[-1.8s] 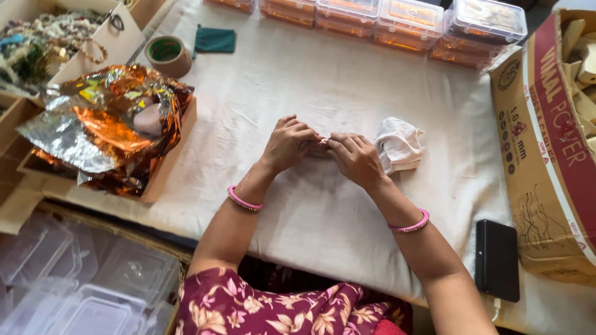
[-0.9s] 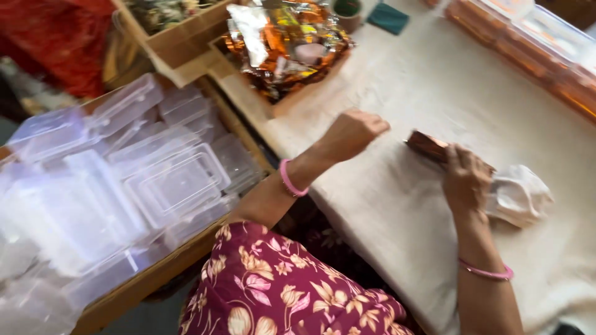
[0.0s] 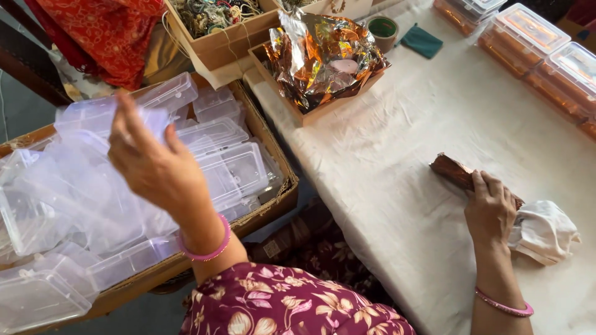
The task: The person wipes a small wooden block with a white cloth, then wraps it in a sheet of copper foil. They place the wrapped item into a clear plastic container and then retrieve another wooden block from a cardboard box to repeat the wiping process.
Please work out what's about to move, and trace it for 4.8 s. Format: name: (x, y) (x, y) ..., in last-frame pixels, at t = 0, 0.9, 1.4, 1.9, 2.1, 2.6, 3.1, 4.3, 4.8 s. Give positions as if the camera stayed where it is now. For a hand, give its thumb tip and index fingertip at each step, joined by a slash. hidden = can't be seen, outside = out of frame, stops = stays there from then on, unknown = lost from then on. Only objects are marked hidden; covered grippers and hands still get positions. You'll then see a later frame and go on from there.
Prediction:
copper foil-wrapped block: (466, 178) (522, 174) (519, 180) (476, 166) (471, 170) (468, 169) (478, 168) outside outside
clear plastic hinged container: (140, 130) (456, 94) (483, 172) (487, 176) (487, 176) (482, 179) (480, 177) outside outside
left hand: (170, 125)/(123, 94) (476, 168)/(480, 164) (456, 163)/(464, 142) (441, 162)/(476, 134) (437, 163)/(474, 134) (442, 165)/(466, 149) (452, 161)/(461, 150) (444, 165)/(449, 153) (450, 169)/(456, 156)
right hand: (470, 189)/(477, 174) (516, 190)/(545, 180) (522, 195)/(553, 188) (479, 184)/(502, 168) (482, 185)/(496, 165) (480, 183)/(483, 164) (489, 177)/(502, 170) outside outside

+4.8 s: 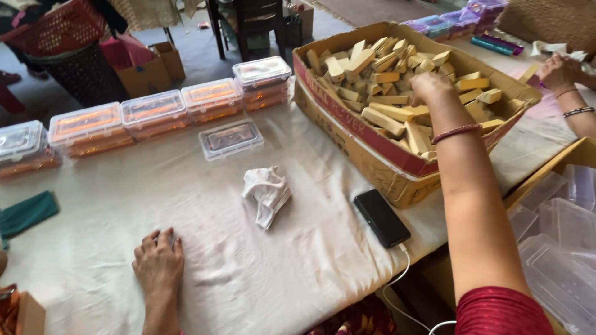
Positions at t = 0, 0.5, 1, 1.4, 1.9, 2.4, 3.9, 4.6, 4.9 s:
white cloth: (266, 195) (266, 195) (266, 195) (266, 195) (266, 195) (266, 195) (187, 239) (201, 212) (242, 203)
small wooden block: hidden hidden (396, 90) (407, 107) (379, 92) (185, 248) (155, 250) (182, 252) (212, 247)
small grooved wooden block: hidden hidden hidden (420, 124) (385, 100) (209, 271) (156, 255) stops
left hand: (179, 240)/(169, 230) (181, 247)/(167, 238) (184, 244)/(169, 235) (184, 239)/(171, 241) (199, 219)/(186, 221) (213, 218)/(213, 209) (145, 235)/(179, 200) (204, 216)/(207, 199) (230, 218)/(235, 206)
right hand: (417, 104)/(416, 91) (389, 103)/(396, 93) (392, 99)/(406, 94) (408, 113)/(417, 104) (373, 110)/(381, 79) (214, 242)/(218, 219) (204, 248)/(187, 237) (208, 251)/(191, 226) (241, 190)/(239, 191)

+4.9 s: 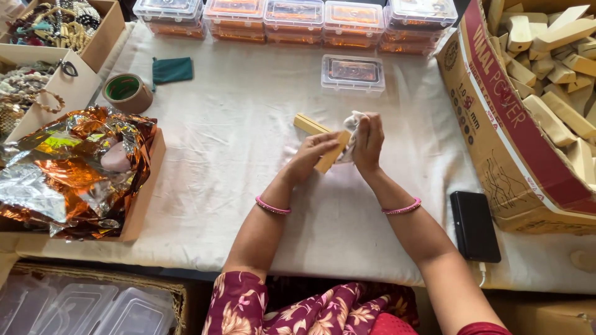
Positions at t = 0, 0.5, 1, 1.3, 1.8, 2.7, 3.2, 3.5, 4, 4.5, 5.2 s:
white cloth: (352, 133) (342, 135) (334, 132) (334, 134) (353, 130) (321, 118) (324, 122) (354, 122) (320, 117) (323, 115) (301, 137)
small wooden block: (332, 152) (331, 149) (325, 154) (316, 138) (323, 178) stops
small grooved wooden block: (312, 127) (312, 127) (312, 127) (312, 127) (307, 125) (313, 149) (316, 151) (332, 140) (310, 146) (310, 150) (298, 125)
left hand: (334, 142)/(341, 135) (341, 146)/(346, 138) (321, 129)/(340, 134) (310, 124)/(319, 109) (327, 138)/(334, 130) (315, 129)/(319, 120) (314, 124)/(335, 123) (348, 149)/(341, 120) (295, 117)/(318, 113) (289, 118)/(321, 117) (290, 116)/(309, 115)
right hand: (359, 120)/(355, 120) (350, 128)/(348, 125) (333, 138)/(331, 129) (342, 137)/(343, 123) (360, 116)/(359, 114) (324, 141)/(324, 117) (325, 137)/(323, 115) (364, 118)/(361, 113) (319, 144)/(310, 131) (319, 141)/(316, 121) (310, 152)/(306, 135)

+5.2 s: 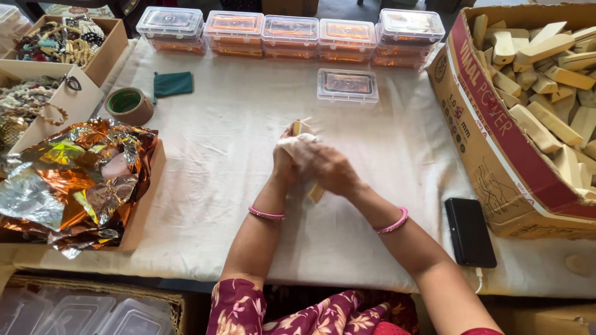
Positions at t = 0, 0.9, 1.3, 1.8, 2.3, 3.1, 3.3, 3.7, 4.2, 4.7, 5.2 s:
white cloth: (298, 147) (336, 129) (328, 128) (306, 134) (307, 136) (328, 123) (335, 131) (327, 135) (327, 135) (332, 131) (339, 139)
small grooved wooden block: (295, 135) (320, 151) (314, 159) (299, 152) (303, 155) (317, 157) (317, 149) (316, 151) (318, 151) (320, 149) (322, 136)
left hand: (288, 127)/(306, 127) (323, 146)/(325, 131) (312, 140)/(322, 139) (291, 132)/(300, 125) (298, 133)/(306, 123) (309, 135)/(321, 132) (315, 134)/(320, 124) (318, 138)/(325, 131) (320, 139)/(322, 132) (321, 134)/(326, 128) (329, 140)/(321, 123)
right hand: (308, 162)/(303, 146) (337, 141)/(337, 127) (321, 149)/(319, 131) (312, 160)/(310, 138) (316, 155)/(313, 135) (323, 149)/(329, 125) (346, 134)/(346, 122) (327, 141)/(329, 123) (337, 141)/(335, 126) (339, 134)/(341, 124) (345, 138)/(343, 128)

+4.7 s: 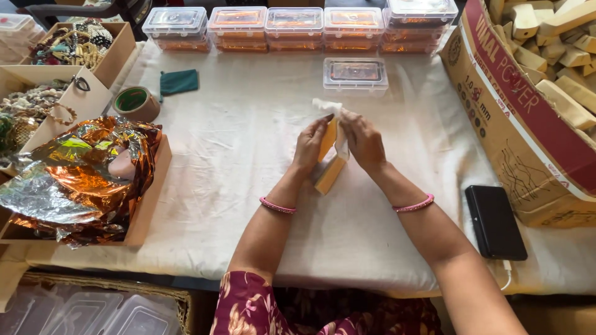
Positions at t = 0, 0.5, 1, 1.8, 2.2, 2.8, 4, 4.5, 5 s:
white cloth: (337, 121) (345, 129) (365, 117) (314, 124) (322, 118) (316, 136) (354, 109) (367, 99) (319, 159)
small wooden block: (331, 174) (331, 174) (342, 141) (300, 140) (322, 156) (316, 122) (338, 145) (333, 149) (324, 129)
small grooved wooden block: (327, 140) (327, 125) (320, 133) hidden hidden hidden (312, 135) (312, 135) hidden
left hand: (327, 124)/(332, 119) (334, 129)/(326, 113) (349, 149)/(339, 138) (294, 121)/(291, 107) (321, 126)/(320, 111) (296, 119)/(310, 103) (335, 128)/(343, 116) (328, 124)/(342, 119) (296, 118)/(323, 110)
right hand: (345, 123)/(346, 113) (350, 127)/(348, 117) (364, 119)/(378, 99) (313, 155)/(311, 136) (333, 142)/(328, 126) (321, 156)/(310, 151) (350, 127)/(350, 106) (344, 131)/(347, 105) (324, 166)/(318, 151)

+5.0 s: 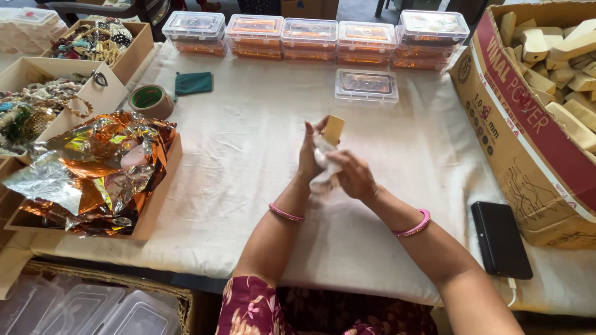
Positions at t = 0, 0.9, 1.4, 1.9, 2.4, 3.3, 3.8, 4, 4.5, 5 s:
white cloth: (325, 165) (354, 143) (326, 160) (319, 136) (321, 138) (322, 137) (327, 130) (352, 121) (349, 128) (342, 151)
small wooden block: (332, 135) (332, 139) (334, 131) (333, 129) (330, 128) (329, 132) (330, 131) (334, 155) (343, 146) (318, 131)
left hand: (304, 123)/(331, 117) (328, 128)/(334, 118) (313, 125)/(334, 117) (305, 125)/(331, 115) (296, 126)/(329, 118) (295, 126)/(326, 117) (297, 126)/(329, 118) (317, 129)/(342, 124) (353, 143)/(350, 122) (320, 131)/(308, 119)
right hand: (330, 172)/(324, 157) (375, 131)/(368, 127) (324, 156)/(325, 149) (321, 160)/(317, 136) (321, 163)/(316, 145) (321, 166)/(314, 152) (323, 158)/(316, 144) (346, 138)/(345, 121) (356, 131)/(366, 113) (332, 147)/(334, 139)

